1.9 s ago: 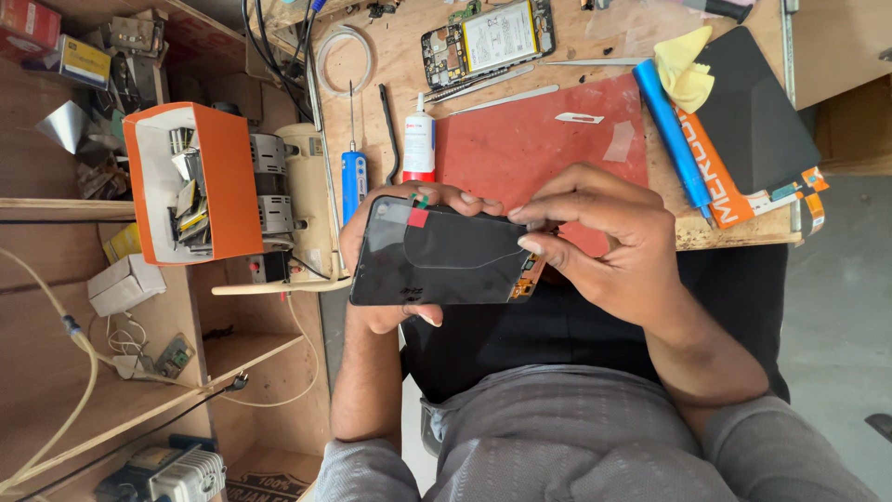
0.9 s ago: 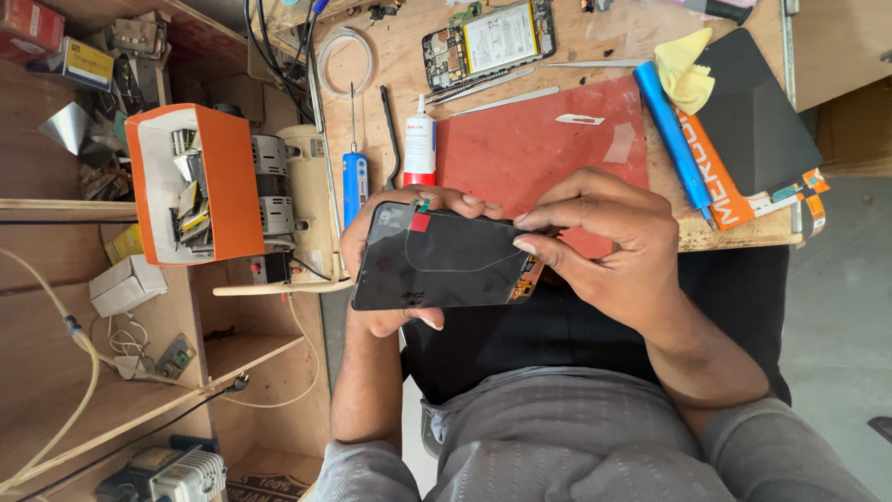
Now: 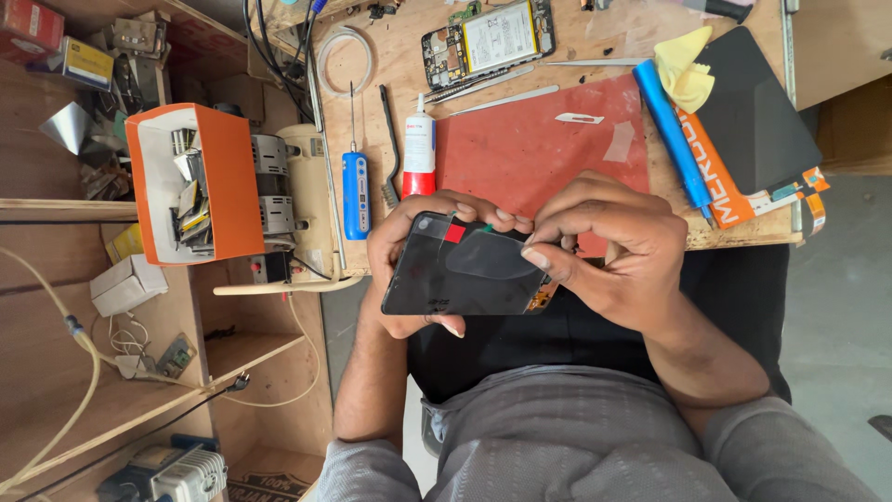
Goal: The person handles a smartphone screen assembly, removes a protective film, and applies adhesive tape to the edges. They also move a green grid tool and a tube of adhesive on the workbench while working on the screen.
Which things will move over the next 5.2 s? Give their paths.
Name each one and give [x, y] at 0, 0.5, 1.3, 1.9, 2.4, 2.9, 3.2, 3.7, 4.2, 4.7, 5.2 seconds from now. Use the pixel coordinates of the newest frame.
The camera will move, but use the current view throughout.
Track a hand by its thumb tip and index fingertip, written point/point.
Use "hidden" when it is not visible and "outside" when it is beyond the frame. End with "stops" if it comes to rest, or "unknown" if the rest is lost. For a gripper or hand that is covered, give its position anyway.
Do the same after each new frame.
black smartphone screen assembly: [470, 269] [467, 266] [466, 270] [468, 272] [487, 288] [499, 294] [500, 293] [504, 288] [505, 288] [503, 290] [497, 288]
left hand: [465, 333]/[468, 217] [462, 331]/[466, 213] [464, 332]/[467, 219] [467, 333]/[467, 222] [493, 343]/[494, 242] [505, 343]/[521, 245] [508, 340]/[516, 239] stops
right hand: [527, 249]/[537, 234] [524, 260]/[538, 243] [516, 254]/[528, 230] [501, 268]/[526, 225] [528, 278]/[543, 223] [532, 267]/[542, 235] [544, 261]/[541, 234] [565, 235]/[539, 235] [565, 239]/[541, 244] [559, 271]/[540, 264] [534, 275]/[531, 244]

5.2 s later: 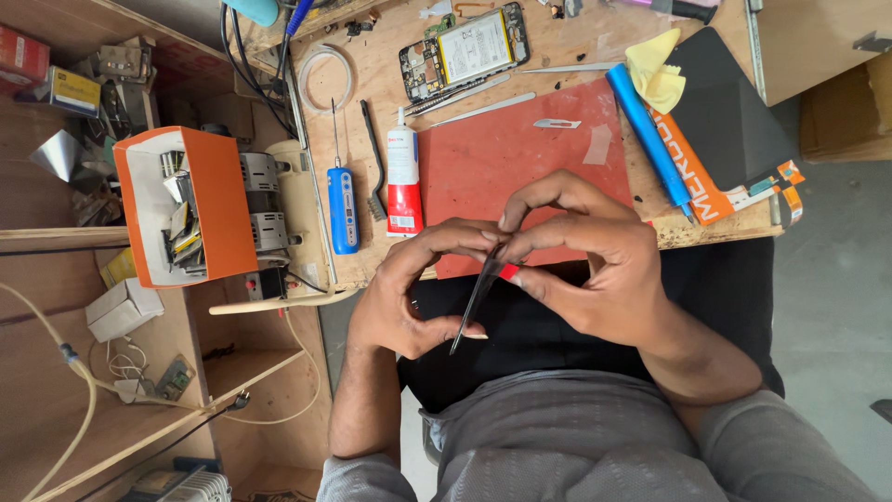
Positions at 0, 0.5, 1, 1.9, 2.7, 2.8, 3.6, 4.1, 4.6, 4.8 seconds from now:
black smartphone screen assembly: [477, 296] [477, 298] [474, 293] [476, 292] [437, 226] [435, 226] [433, 236] [425, 226] [432, 202] [434, 187]
left hand: [490, 340]/[489, 244] [486, 347]/[484, 241] [466, 354]/[477, 233] [450, 345]/[473, 231] [403, 258]/[394, 199] [423, 247]/[409, 208] [447, 233]/[434, 223] [425, 213]/[420, 224] [432, 221]/[431, 214] [446, 229]/[440, 223]
right hand: [512, 281]/[506, 251] [500, 279]/[515, 242] [500, 267]/[514, 248] [505, 262]/[507, 218] [496, 255]/[497, 242] [495, 254]/[496, 241] [489, 231]/[486, 230] [480, 236]/[478, 238] [487, 229]/[474, 218] [496, 218]/[473, 201]

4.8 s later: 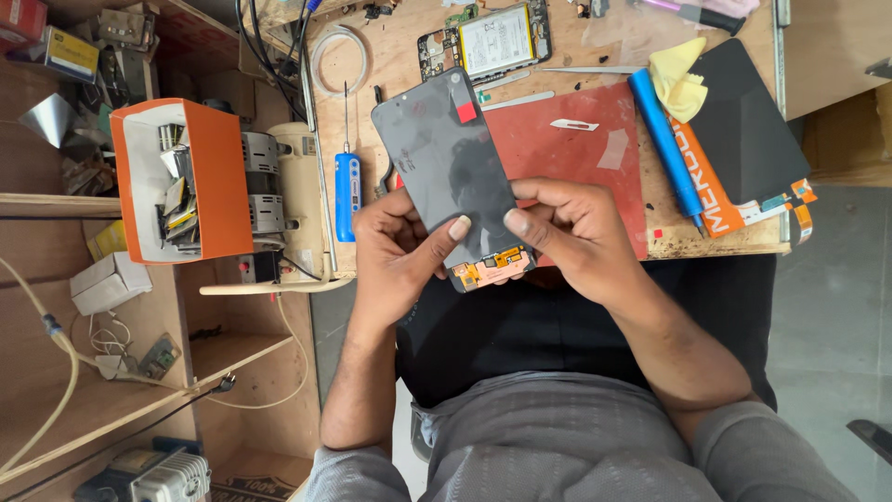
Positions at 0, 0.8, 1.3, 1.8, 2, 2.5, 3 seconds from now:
black smartphone screen assembly: [452, 179] [430, 193] [547, 260] [549, 244] [532, 232] [503, 213] [512, 217]
left hand: [460, 222]/[454, 215] [421, 260]/[433, 187] [397, 189]/[521, 204] [496, 212]/[591, 219] [477, 212]/[574, 203] [452, 212]/[529, 194] [455, 211]/[511, 189]
right hand: [512, 215]/[489, 195] [520, 248]/[496, 187] [569, 178]/[578, 121] [592, 158]/[578, 124] [615, 143]/[599, 133] [533, 195]/[540, 154] [506, 223]/[512, 177]

